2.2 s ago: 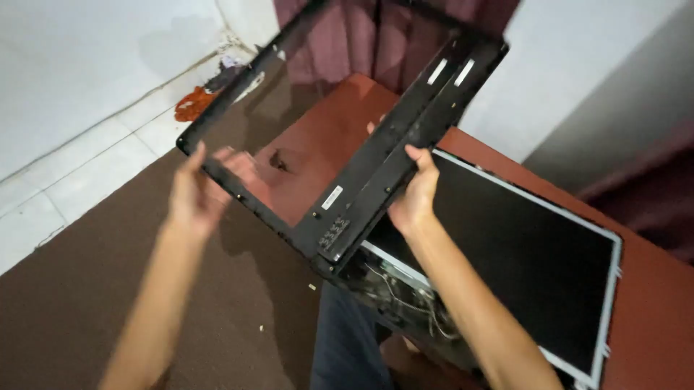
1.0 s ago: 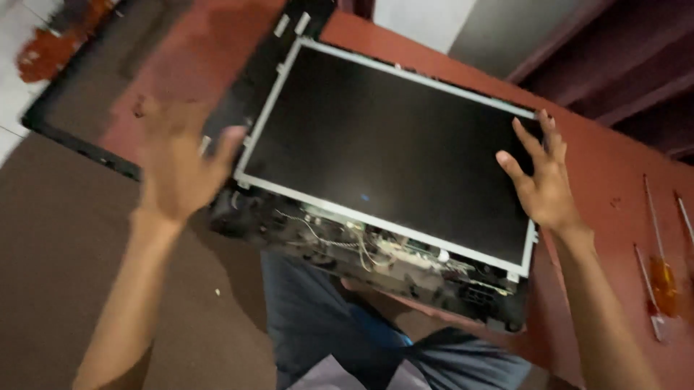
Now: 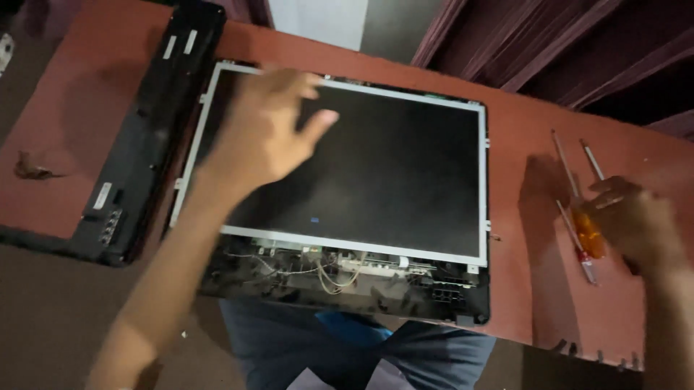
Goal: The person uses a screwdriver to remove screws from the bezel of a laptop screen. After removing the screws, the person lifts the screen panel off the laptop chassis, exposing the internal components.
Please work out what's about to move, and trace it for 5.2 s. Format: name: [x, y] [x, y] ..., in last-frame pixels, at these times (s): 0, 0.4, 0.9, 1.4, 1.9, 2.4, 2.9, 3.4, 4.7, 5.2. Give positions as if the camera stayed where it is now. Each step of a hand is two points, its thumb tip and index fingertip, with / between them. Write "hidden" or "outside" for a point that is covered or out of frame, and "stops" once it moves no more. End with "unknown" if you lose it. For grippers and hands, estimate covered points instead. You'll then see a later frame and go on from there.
orange-handled screwdriver: [580, 211] [606, 191] hidden outside outside outside outside outside outside outside
left hand: [330, 114]/[317, 85] [393, 139]/[393, 99] [430, 140]/[446, 82] [470, 110]/[503, 92] [456, 113]/[487, 94] [461, 109]/[482, 91] [459, 110]/[481, 90] [487, 93]/[499, 57] [575, 25]/outside [575, 24]/outside
right hand: [580, 195]/[592, 193] [599, 202]/[591, 198] [615, 137]/[617, 115] outside outside outside outside outside outside outside

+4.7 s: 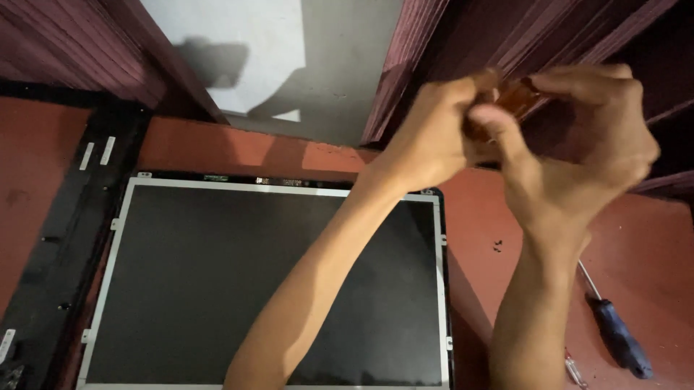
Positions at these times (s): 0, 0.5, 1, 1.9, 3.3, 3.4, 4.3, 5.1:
orange-handled screwdriver: [477, 128] [475, 133] [477, 125] [493, 118] [488, 119] [494, 117] [490, 115] hidden
small dark screw: [426, 190] [426, 190] [426, 190] [426, 190] [426, 190] [426, 190] [426, 190] [480, 156]
left hand: [510, 147]/[493, 114] [507, 152]/[520, 111] [507, 135]/[501, 116] [490, 129]/[508, 102] [500, 131]/[491, 107] [492, 133]/[498, 109] [488, 158]/[484, 102] [477, 155]/[488, 158]
right hand: [472, 109]/[543, 76] [519, 86]/[546, 83] [510, 82]/[576, 77] [526, 90]/[542, 54] [490, 96]/[534, 54] [519, 89]/[549, 45] [504, 88]/[534, 51] outside

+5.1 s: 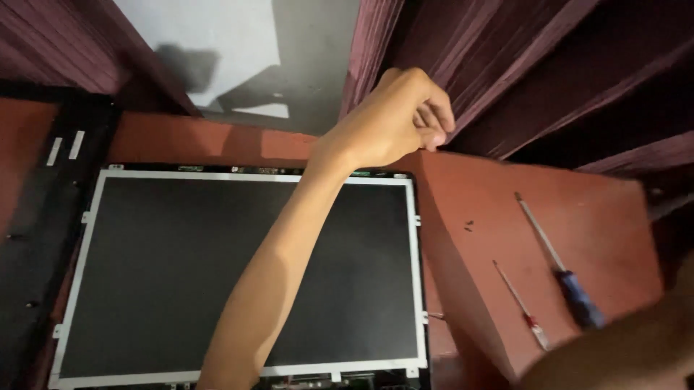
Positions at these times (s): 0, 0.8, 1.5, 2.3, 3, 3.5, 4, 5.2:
orange-handled screwdriver: hidden [513, 323] [509, 280] [521, 255] [516, 261] [518, 270] [517, 263] outside
small dark screw: [444, 141] [436, 339] hidden hidden hidden hidden hidden hidden
left hand: [438, 139]/[448, 141] [434, 316]/[436, 290] [420, 265]/[411, 237] [409, 251]/[411, 247] [405, 247]/[408, 244] [405, 247]/[408, 244] [405, 247]/[408, 244] [369, 381]/[406, 381]
right hand: [668, 189]/[655, 149] [436, 320]/[441, 313] [475, 260]/[482, 259] [491, 238]/[488, 234] [481, 232]/[479, 224] [483, 232]/[478, 228] [481, 237]/[477, 223] outside/[518, 375]

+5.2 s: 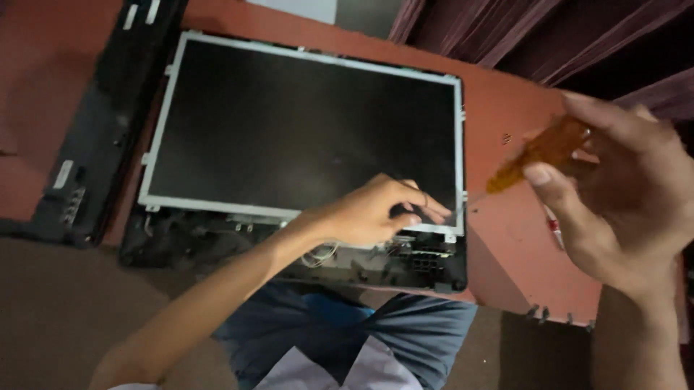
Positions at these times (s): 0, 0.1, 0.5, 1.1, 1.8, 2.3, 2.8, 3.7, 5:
orange-handled screwdriver: [501, 181] [479, 171] [418, 133] [27, 138] [18, 142] outside outside outside outside
left hand: [414, 217]/[449, 214] [391, 212]/[420, 207] [161, 152]/[150, 122] [99, 205]/[115, 187] [103, 218]/[114, 204] [6, 184]/[6, 132] outside [23, 153]/outside [2, 158]/outside
right hand: [534, 162]/[583, 98] [512, 151]/[555, 93] [465, 97]/[485, 41] [24, 93]/outside [4, 107]/outside outside outside outside outside

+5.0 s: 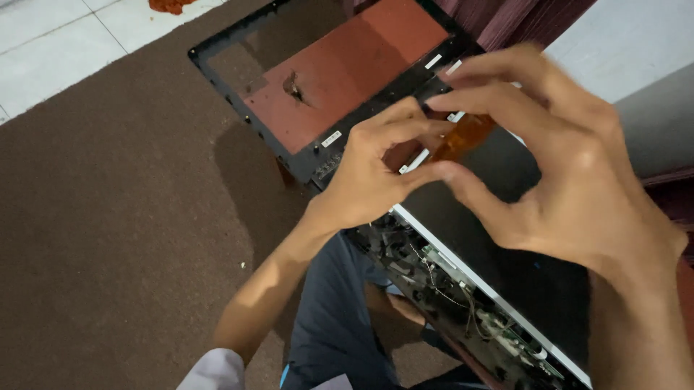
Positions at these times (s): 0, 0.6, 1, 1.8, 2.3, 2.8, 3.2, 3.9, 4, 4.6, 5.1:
orange-handled screwdriver: [445, 149] [441, 162] [442, 164] [470, 166] [578, 242] [595, 246] [572, 268] [591, 268] [579, 265] [582, 279] [582, 279]
small dark screw: hidden hidden hidden hidden hidden hidden [540, 263] [596, 289] [611, 296] hidden hidden
left hand: [456, 172]/[456, 135] [459, 183]/[456, 144] [462, 183]/[450, 149] [364, 200]/[380, 211] [360, 207]/[382, 204] [390, 198]/[385, 204] [543, 265]/[537, 256] [585, 287]/[591, 270] [593, 294]/[602, 272] [583, 284]/[584, 283] [581, 282]/[581, 283]
right hand: [446, 157]/[447, 95] [446, 148]/[454, 123] [442, 145]/[448, 115] [473, 156]/[476, 145] [577, 251]/[597, 262] [592, 257]/[612, 269] [566, 278]/[580, 275] [609, 294]/[608, 295] [614, 302]/[608, 303] outside outside

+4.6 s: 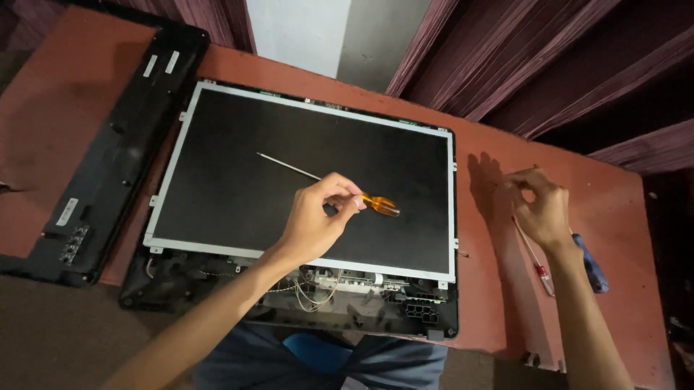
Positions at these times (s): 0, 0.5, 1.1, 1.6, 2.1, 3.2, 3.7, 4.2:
orange-handled screwdriver: [358, 196] [358, 197] [356, 196] [355, 195] [359, 194] outside outside outside
left hand: [362, 200]/[361, 199] [359, 199]/[359, 201] [358, 200]/[358, 201] [357, 200]/[356, 202] [347, 191]/[343, 185] [206, 111]/[188, 77] [192, 65]/[203, 43] [209, 71]/[222, 66]
right hand: [510, 183]/[505, 178] [522, 188]/[506, 180] [500, 183]/[499, 178] [498, 186]/[498, 175] [398, 206]/[399, 185] outside outside outside

